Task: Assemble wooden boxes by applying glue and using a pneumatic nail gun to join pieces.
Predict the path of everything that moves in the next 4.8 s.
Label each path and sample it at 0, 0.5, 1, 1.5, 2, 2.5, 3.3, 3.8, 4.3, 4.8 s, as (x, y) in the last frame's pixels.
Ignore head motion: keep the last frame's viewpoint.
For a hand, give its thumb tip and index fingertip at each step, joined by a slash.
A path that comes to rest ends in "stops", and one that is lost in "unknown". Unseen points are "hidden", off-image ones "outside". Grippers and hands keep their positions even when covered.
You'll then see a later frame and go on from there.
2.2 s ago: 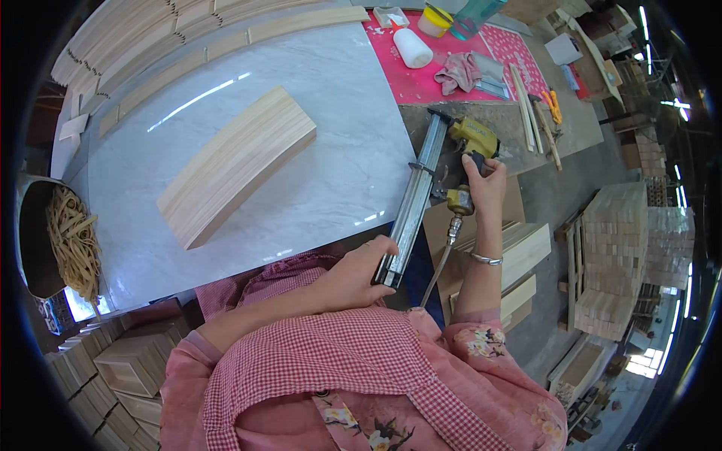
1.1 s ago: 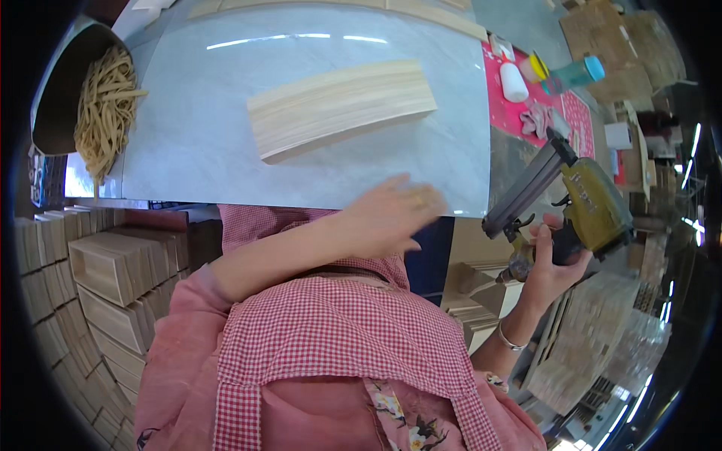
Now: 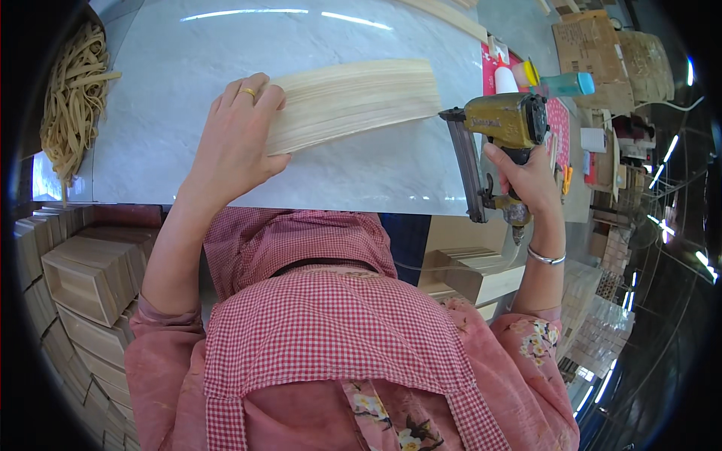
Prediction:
yellow pneumatic nail gun: (498, 133) (471, 141) (461, 139) (461, 146) (387, 167) (382, 179) (443, 174) (416, 190) (400, 181) (432, 158)
wooden box with bottom panel: (344, 105) (355, 103) (359, 104) (351, 107) (351, 104) (349, 107) (280, 86) (298, 74) (306, 82) (308, 86)
left hand: (271, 149)/(275, 104) (296, 149)/(296, 107) (299, 148)/(297, 108) (287, 158)/(277, 115) (291, 159)/(277, 118) (294, 161)/(276, 122) (300, 198)/(283, 159) (219, 38)/(208, 36) (214, 37)/(211, 37) (210, 36)/(207, 36)
right hand: (488, 148)/(498, 149) (463, 163)/(472, 154) (449, 165)/(460, 157) (440, 179)/(453, 167) (375, 207)/(392, 178) (365, 215)/(381, 193) (423, 208)/(437, 185) (407, 226)/(420, 205) (391, 213)/(405, 188) (418, 193)/(432, 167)

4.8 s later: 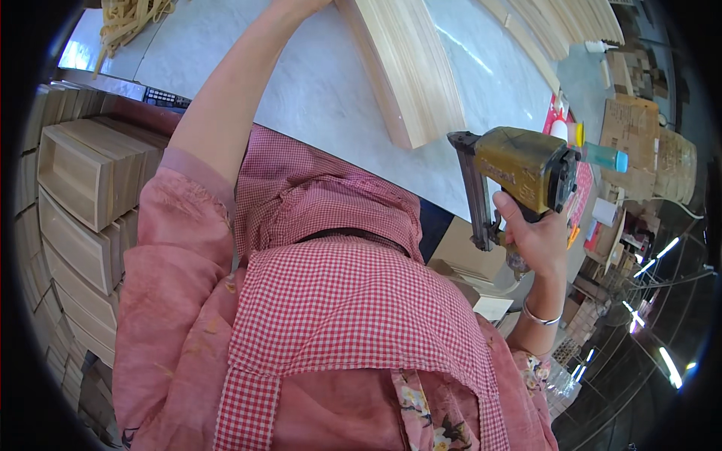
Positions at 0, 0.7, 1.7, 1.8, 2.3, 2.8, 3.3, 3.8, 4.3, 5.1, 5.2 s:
yellow pneumatic nail gun: (516, 175) (511, 167) (548, 196) (550, 191) (545, 175) (545, 177) (535, 175) (532, 164) (530, 168) (461, 160) (461, 160)
wooden box with bottom panel: (404, 65) (403, 69) (403, 81) (406, 83) (404, 84) (403, 84) (434, 90) (437, 93) (432, 87) stops
left hand: outside outside (437, 100)/(443, 56) (438, 110)/(445, 60) (440, 114)/(445, 61) (439, 114)/(448, 57) (390, 105)/(407, 44) (397, 104)/(411, 46) (370, 123)/(371, 36) (373, 121)/(373, 44) (373, 121)/(373, 44)
right hand: (497, 199)/(509, 183) (493, 195)/(504, 181) (524, 209)/(531, 207) (529, 198)/(536, 197) (524, 185)/(529, 188) (523, 184)/(524, 193) (515, 189)/(521, 186) (510, 180)/(516, 180) (509, 186)/(519, 181) (440, 200)/(458, 186) (439, 199)/(458, 186)

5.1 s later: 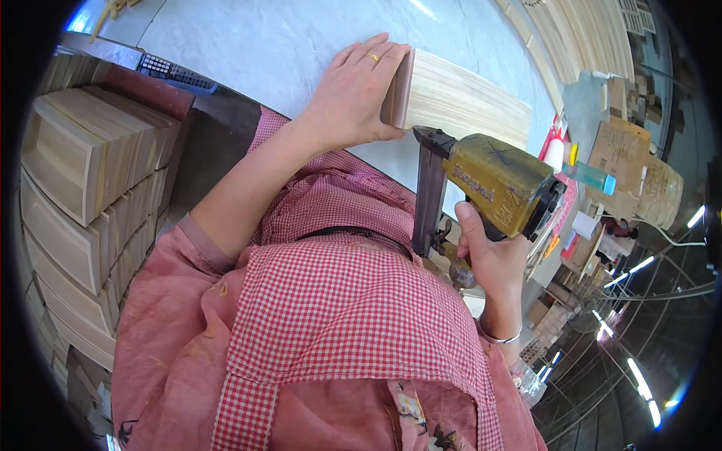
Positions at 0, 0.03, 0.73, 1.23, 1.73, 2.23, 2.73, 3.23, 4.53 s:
yellow pneumatic nail gun: (491, 186) (491, 186) (497, 138) (532, 156) (539, 210) (531, 227) stops
wooden box with bottom panel: (457, 99) (458, 99) (452, 87) (457, 101) (427, 120) (418, 99) (421, 104) stops
left hand: (392, 123)/(409, 47) (393, 123)/(410, 48) (400, 123)/(407, 50) (400, 123)/(406, 50) (386, 55)/(338, 69) (383, 8)/(360, 26) (389, 11)/(363, 26) (383, 8)/(369, 25) (448, 164)/(457, 133)
right hand: (457, 214)/(472, 200) (457, 213)/(472, 200) (470, 168)/(493, 148) (507, 176)/(523, 166) (529, 225)/(543, 219) (530, 172)/(517, 173) (500, 116)/(481, 130) (503, 117)/(490, 132) (487, 126)/(482, 120)

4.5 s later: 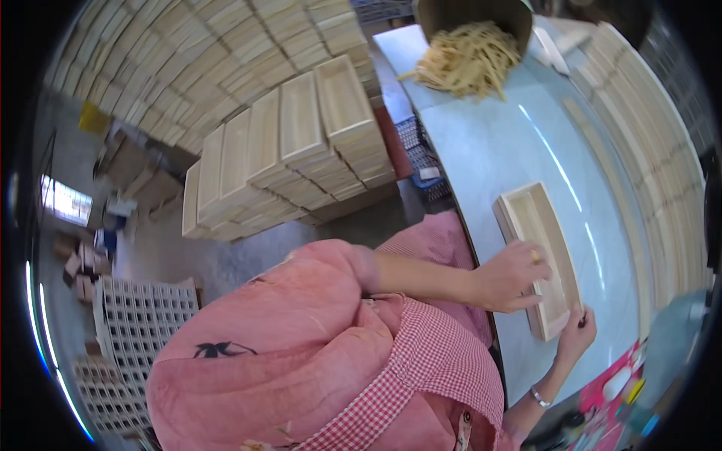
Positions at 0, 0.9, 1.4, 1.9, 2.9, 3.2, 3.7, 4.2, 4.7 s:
wooden box with bottom panel: (539, 259) (141, 175) (191, 189) hidden hidden hidden hidden hidden (196, 177)
foldable notched wooden strip frame: (620, 197) (620, 197) (620, 197) (620, 197) (633, 245) (597, 291) (601, 262) (578, 241) (548, 240)
left hand: (531, 304)/(547, 278) (166, 175)/(157, 162) (191, 205)/(193, 197) (207, 167)/(213, 164) (499, 113)/(531, 106) (553, 120)/(585, 127) (513, 145)/(514, 142) (512, 164)/(530, 153) (529, 196)/(532, 186)
right hand: (576, 308)/(575, 305) (442, 220)/(450, 200) (443, 230)/(451, 213) (434, 240)/(444, 219) (635, 306)/(640, 300) (598, 369)/(603, 367) (589, 355)/(591, 358) (560, 357)/(568, 340) (532, 267)/(544, 267)

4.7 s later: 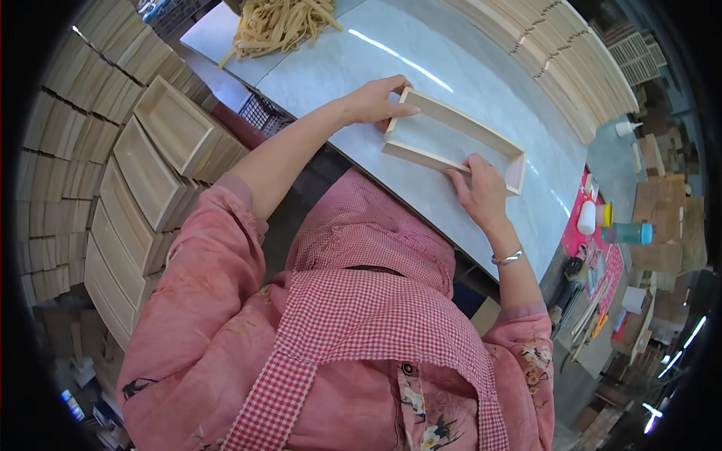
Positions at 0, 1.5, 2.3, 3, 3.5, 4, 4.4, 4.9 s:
foldable notched wooden strip frame: (453, 142) (427, 127) (456, 166) (445, 166) (454, 172) stops
tan rubber band: hidden hidden (499, 82) (419, 135) (467, 169) hidden hidden hidden
left hand: (412, 111)/(409, 99) (394, 160)/(410, 105) (382, 175)/(396, 117) (368, 162)/(385, 106) (379, 171)/(399, 114) (375, 170)/(394, 112) (377, 162)/(404, 110) (381, 155)/(385, 135)
right hand: (451, 174)/(463, 167) (355, 43)/(355, 31) (444, 80)/(447, 82) (376, 169)/(384, 161) (481, 229)/(482, 231) (510, 220)/(517, 192) (483, 179)/(501, 154) (466, 175)/(483, 149)

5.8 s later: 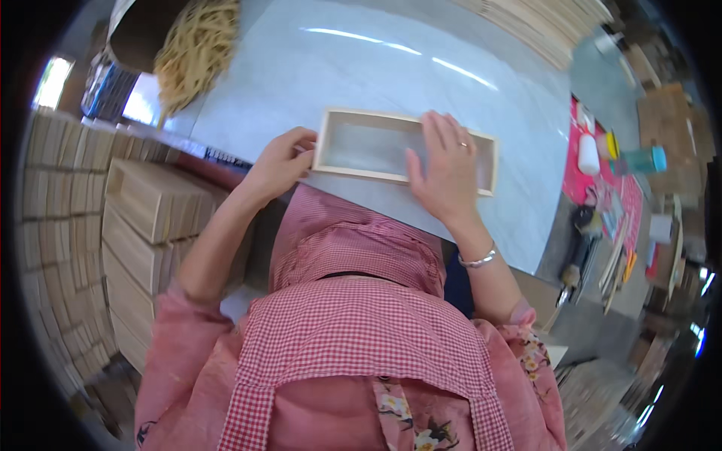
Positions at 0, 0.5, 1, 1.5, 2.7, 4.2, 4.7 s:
foldable notched wooden strip frame: (404, 151) (411, 154) (416, 151) (435, 142) (414, 151) stops
white glue bottle with red nozzle: (588, 153) (588, 153) (588, 153) (588, 153) (591, 153) (405, 135) (417, 106)
left hand: (313, 159)/(318, 151) (316, 166)/(319, 147) (311, 158)/(311, 144) (339, 78)/(347, 110) (280, 144)/(287, 141) (305, 116)/(305, 116) (301, 121)/(300, 123)
right hand: (415, 153)/(428, 117) (412, 154)/(427, 121) (505, 189)/(505, 175) (542, 156)/(506, 165) (584, 152)/(597, 161) (404, 138)/(429, 110) (413, 108)/(443, 89)

